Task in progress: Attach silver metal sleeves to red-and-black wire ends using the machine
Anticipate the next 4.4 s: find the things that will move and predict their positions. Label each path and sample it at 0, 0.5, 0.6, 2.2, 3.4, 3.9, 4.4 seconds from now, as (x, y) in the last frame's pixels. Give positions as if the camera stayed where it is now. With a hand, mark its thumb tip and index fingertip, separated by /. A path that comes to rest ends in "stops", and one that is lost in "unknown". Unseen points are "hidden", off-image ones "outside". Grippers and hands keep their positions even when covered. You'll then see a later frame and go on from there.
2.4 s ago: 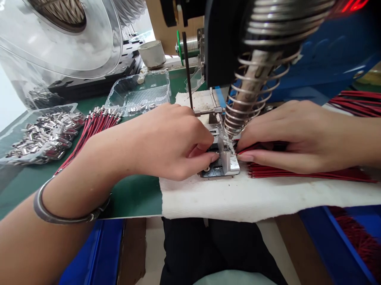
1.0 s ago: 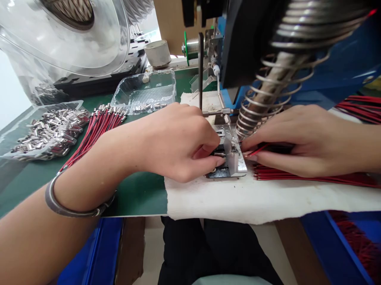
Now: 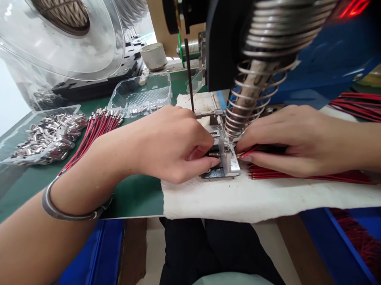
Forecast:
red-and-black wire: (251, 150) (252, 150) (252, 150) (252, 152) (252, 154) (255, 148) (258, 154)
left hand: (211, 159)/(187, 166) (211, 155)/(186, 165) (211, 155)/(187, 166) (211, 158)/(185, 157) (210, 157)/(187, 164) (210, 156)/(191, 163) (211, 160)/(188, 166)
right hand: (245, 154)/(236, 160) (246, 154)/(238, 159) (246, 154)/(239, 159) (247, 162)/(237, 160) (251, 171)/(242, 162) (250, 155)/(244, 161) (253, 159)/(248, 164)

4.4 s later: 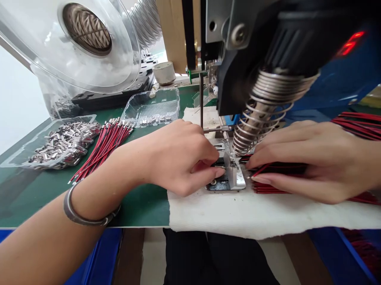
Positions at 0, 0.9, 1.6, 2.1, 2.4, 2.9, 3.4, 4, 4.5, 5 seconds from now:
left hand: (217, 172)/(195, 177) (220, 174)/(194, 177) (216, 172)/(195, 176) (222, 178)/(194, 175) (221, 178)/(194, 177) (221, 175)/(193, 172) (220, 171)/(195, 173) (213, 169)/(195, 176) stops
right hand: (258, 173)/(253, 178) (261, 164)/(256, 169) (258, 169)/(252, 172) (257, 173)/(250, 175) (255, 171)/(249, 175) (254, 172)/(245, 172) (256, 175)/(248, 172) (254, 172)/(245, 175) stops

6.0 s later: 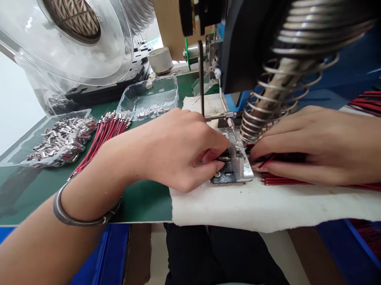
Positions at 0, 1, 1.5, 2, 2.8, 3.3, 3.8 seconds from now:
left hand: (214, 158)/(197, 166) (212, 159)/(196, 169) (214, 159)/(197, 169) (213, 159)/(196, 169) (220, 152)/(199, 164) (218, 152)/(196, 163) (224, 152)/(196, 164)
right hand: (262, 162)/(252, 165) (262, 164)/(254, 166) (264, 158)/(256, 165) (264, 154)/(261, 161) (266, 165)/(252, 164) (265, 167)/(254, 165) (268, 168)/(255, 166)

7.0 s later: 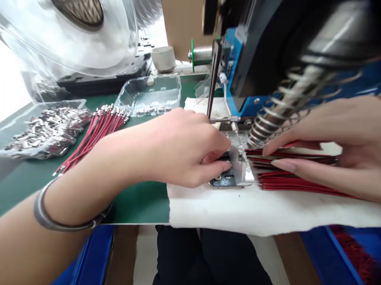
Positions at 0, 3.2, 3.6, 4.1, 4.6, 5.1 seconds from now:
red-and-black wire: (280, 157) (281, 160) (273, 156) (265, 155) (253, 152) (250, 155)
left hand: (221, 165)/(196, 166) (219, 168)/(200, 170) (218, 166)/(210, 166) (219, 165)/(215, 164) (217, 168)/(217, 167) (203, 170)/(221, 172)

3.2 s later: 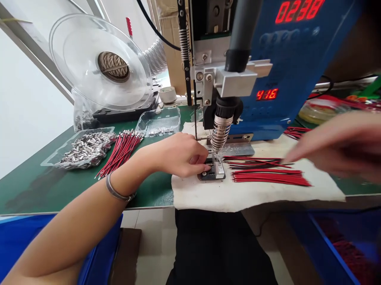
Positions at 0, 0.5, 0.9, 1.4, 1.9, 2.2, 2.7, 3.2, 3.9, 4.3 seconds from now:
red-and-black wire: (241, 161) (236, 158) (229, 157) (223, 156) (222, 158) (221, 158) (220, 159) (219, 159) stops
left hand: (206, 168)/(194, 170) (205, 167)/(201, 168) (205, 166)/(204, 166) (204, 168)/(205, 169) (194, 168)/(205, 169) (199, 167)/(206, 170) (213, 160)/(198, 169) (213, 159)/(197, 170) (210, 161)/(199, 166) (210, 159)/(201, 165)

